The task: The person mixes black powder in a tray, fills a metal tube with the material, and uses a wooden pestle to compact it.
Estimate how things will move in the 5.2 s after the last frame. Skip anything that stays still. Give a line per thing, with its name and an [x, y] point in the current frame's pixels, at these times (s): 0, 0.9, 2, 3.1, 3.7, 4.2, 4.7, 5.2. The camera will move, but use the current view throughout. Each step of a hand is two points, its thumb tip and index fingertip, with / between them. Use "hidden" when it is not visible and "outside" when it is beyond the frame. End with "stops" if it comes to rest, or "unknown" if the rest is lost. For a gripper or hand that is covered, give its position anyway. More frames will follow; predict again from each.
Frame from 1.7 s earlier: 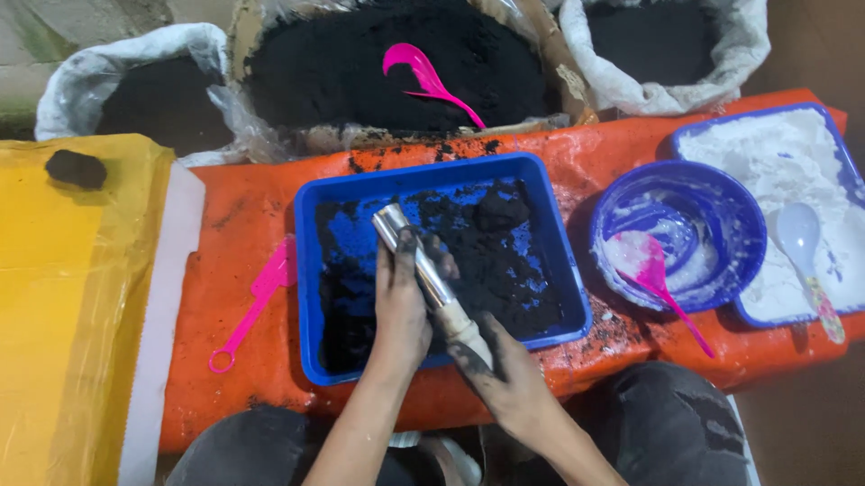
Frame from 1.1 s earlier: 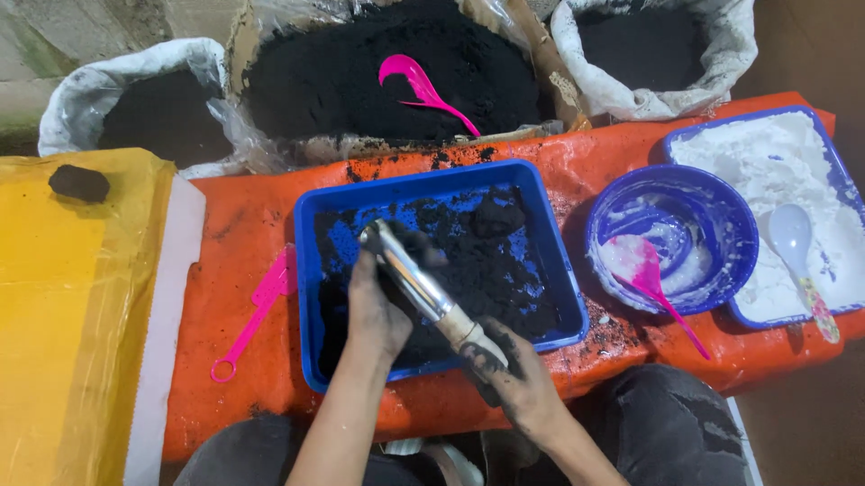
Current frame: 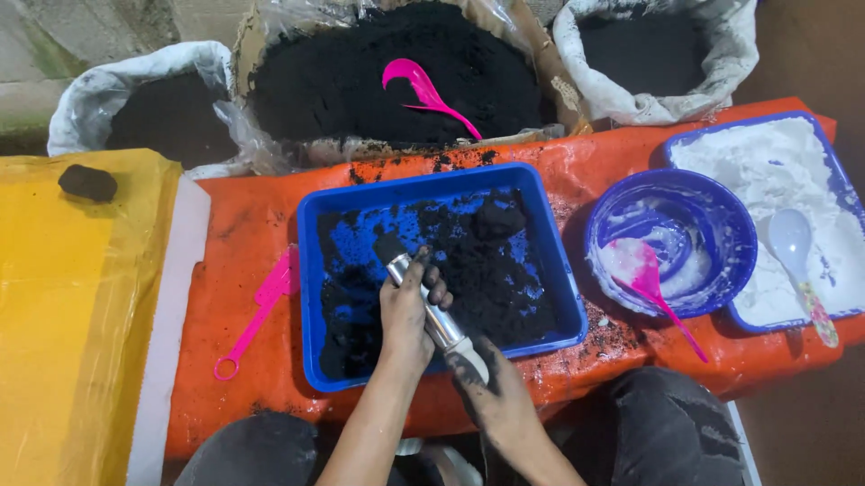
shiny metal tube: [423, 300] [457, 284] [487, 262] [486, 264] stops
wooden pestle: [464, 356] [481, 351] [515, 315] [513, 320] [501, 319] [499, 319] [497, 323] [496, 325]
black molded briquette: [388, 248] [377, 220] [360, 198] [306, 190] [32, 215] [51, 203] stops
left hand: [424, 261]/[424, 254] [468, 280]/[460, 262] [356, 190]/[349, 178] [337, 206]/[312, 176] [73, 226]/[35, 209] [96, 206]/[47, 190] [100, 208]/[32, 183] [83, 213]/[41, 204]
right hand: [457, 367]/[460, 340] [477, 355]/[476, 317] [493, 318]/[495, 296] [491, 316]/[500, 316] [491, 318]/[502, 326] [490, 318]/[496, 315] stops

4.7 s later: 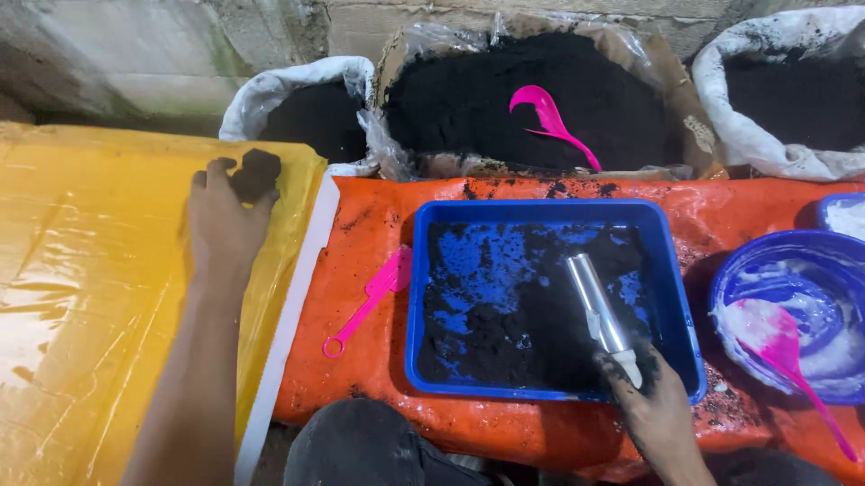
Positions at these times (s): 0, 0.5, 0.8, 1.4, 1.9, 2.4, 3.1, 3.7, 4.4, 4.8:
shiny metal tube: [597, 302] [599, 304] [598, 303] [598, 305] [596, 305] [560, 322] [453, 228] [467, 222] [504, 231] [491, 257]
wooden pestle: [626, 364] [623, 367] [625, 367] [629, 365] [638, 369] [674, 391] [493, 250] stops
left hand: [272, 191]/[231, 164] [262, 193]/[233, 181] [275, 193]/[227, 166] [276, 167]/[244, 156] [279, 156]/[213, 138] [529, 309]/[578, 307] [491, 242]/[464, 225] [496, 236]/[476, 222] [525, 254]/[508, 231] [504, 284]/[493, 265]
right hand: [600, 360]/[603, 354] [601, 360]/[602, 356] [602, 358]/[604, 352] [601, 359]/[605, 347] [602, 361]/[605, 353] [598, 399]/[595, 363] [538, 291]/[538, 244] [620, 293]/[606, 242] [603, 301]/[594, 284] [617, 296]/[621, 285]

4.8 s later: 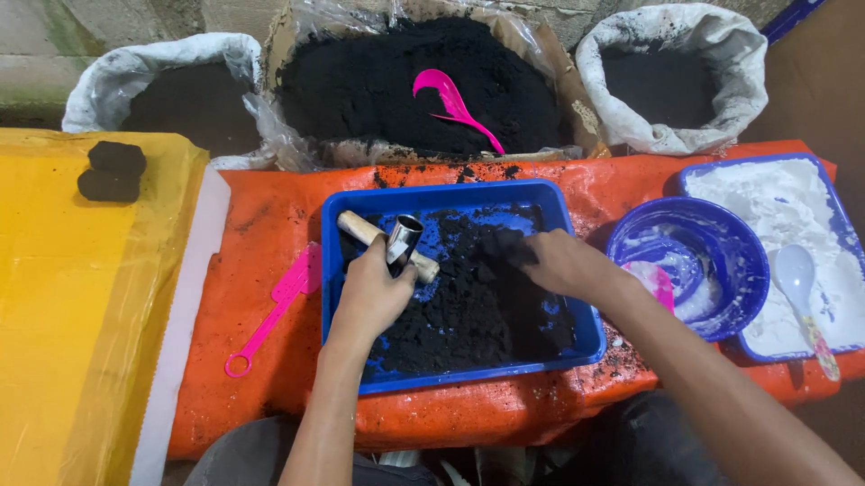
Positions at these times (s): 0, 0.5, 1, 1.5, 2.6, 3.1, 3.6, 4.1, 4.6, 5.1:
shiny metal tube: [401, 243] [435, 257] [404, 279] [422, 257] [385, 239] [398, 243] [436, 265] [429, 274] [427, 269] [424, 266]
left hand: [416, 270]/[405, 252] [449, 287]/[437, 267] [425, 306]/[400, 294] [434, 282]/[416, 260] [417, 259]/[403, 257] [422, 261]/[408, 253] [464, 264]/[446, 264] [452, 276]/[441, 275] [451, 270]/[440, 277] [459, 264]/[436, 248]
right hand: [524, 270]/[528, 258] [529, 280]/[536, 269] [525, 275]/[531, 259] [524, 272]/[527, 260] [522, 248]/[523, 246] [544, 244]/[550, 273] [498, 261]/[498, 217] [447, 273]/[427, 236] [458, 274]/[435, 239] [516, 272]/[503, 229]

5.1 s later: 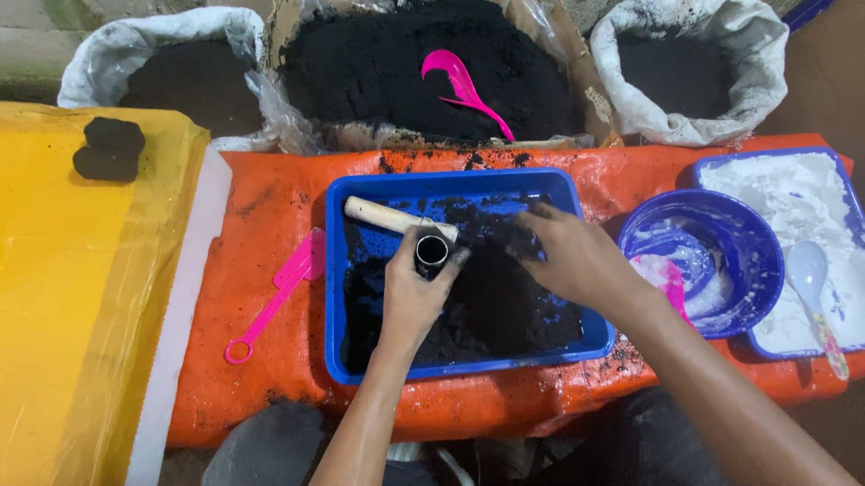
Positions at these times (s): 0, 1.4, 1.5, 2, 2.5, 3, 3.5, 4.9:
left hand: [468, 254]/[444, 237] [468, 261]/[454, 263] [466, 262]/[452, 264] [455, 270]/[454, 253] [457, 276]/[451, 268] [460, 266]/[457, 239] [464, 264]/[454, 253] [465, 262]/[454, 252]
right hand: [526, 264]/[513, 219] [529, 271]/[549, 264] [534, 252]/[537, 246] [461, 268]/[440, 242] [471, 292]/[467, 281] [424, 279]/[436, 261] [527, 263]/[537, 246] [537, 271]/[542, 264]

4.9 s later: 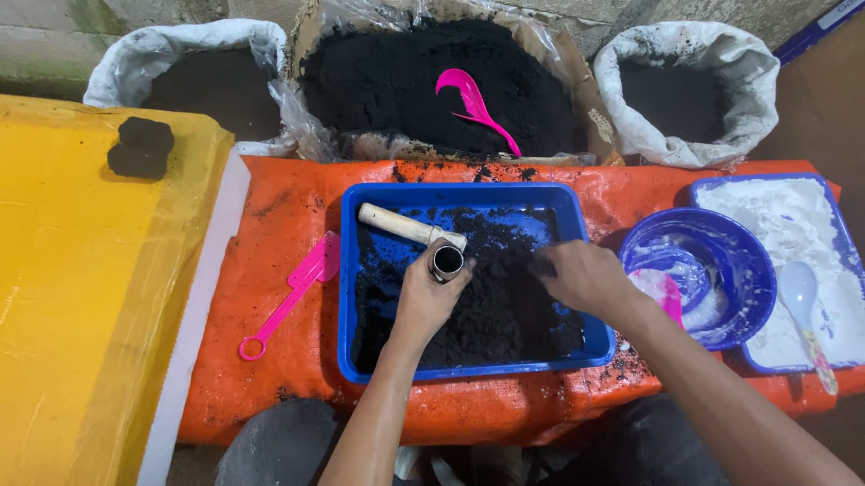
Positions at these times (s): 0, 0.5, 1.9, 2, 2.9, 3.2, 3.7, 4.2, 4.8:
wooden pestle: [412, 228] [412, 228] [412, 228] [412, 228] [412, 228] [412, 228] [412, 228] [412, 228] [509, 149]
right hand: [543, 278]/[547, 272] [532, 285]/[529, 263] [480, 270]/[470, 227] [473, 273]/[456, 232] [477, 296]/[480, 277] [469, 291]/[470, 276] [444, 310]/[455, 285] [456, 187]/[448, 166] [511, 157]/[535, 115]

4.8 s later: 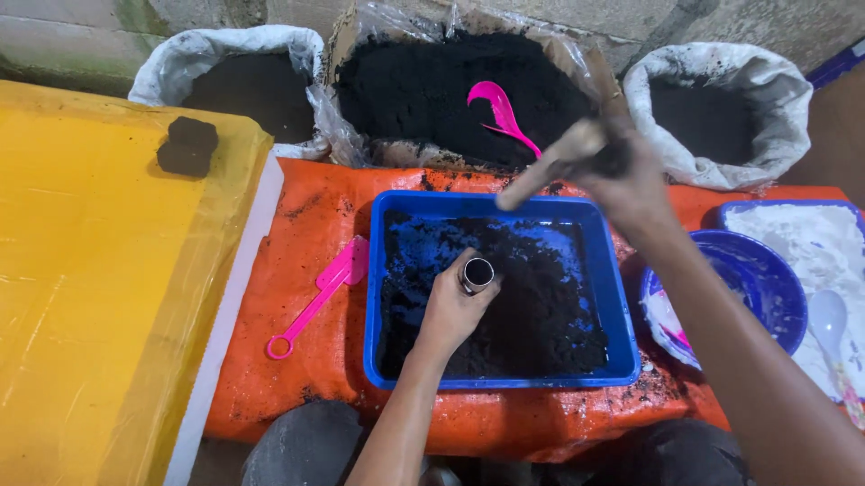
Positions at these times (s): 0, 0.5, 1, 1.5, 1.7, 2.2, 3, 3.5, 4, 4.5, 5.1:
shiny metal tube: [476, 275] [473, 280] [472, 280] [475, 281] [473, 281] [475, 283] [468, 283] [465, 283] [481, 283] [462, 292] [489, 284]
wooden pestle: [547, 166] [522, 230] [512, 240] [496, 248] [493, 248] [502, 257] [498, 272] [496, 265] [522, 257] [507, 267] [520, 267]
left hand: [495, 285]/[489, 277] [500, 273]/[493, 269] [494, 276]/[499, 256] [501, 271]/[503, 254] [495, 279]/[497, 269] [493, 280]/[505, 263] [489, 297]/[486, 303] [504, 292]/[496, 298] [503, 296]/[485, 303] [495, 300]/[491, 296] [502, 299]/[483, 264]
right hand: [550, 174]/[576, 134] [523, 204]/[532, 220] [471, 239]/[481, 237] [498, 202]/[485, 213] [490, 203]/[470, 222] [505, 211]/[490, 246] [486, 213]/[472, 250] [488, 216]/[479, 252] [495, 220]/[487, 246] [515, 210]/[507, 266] [525, 220]/[520, 233]

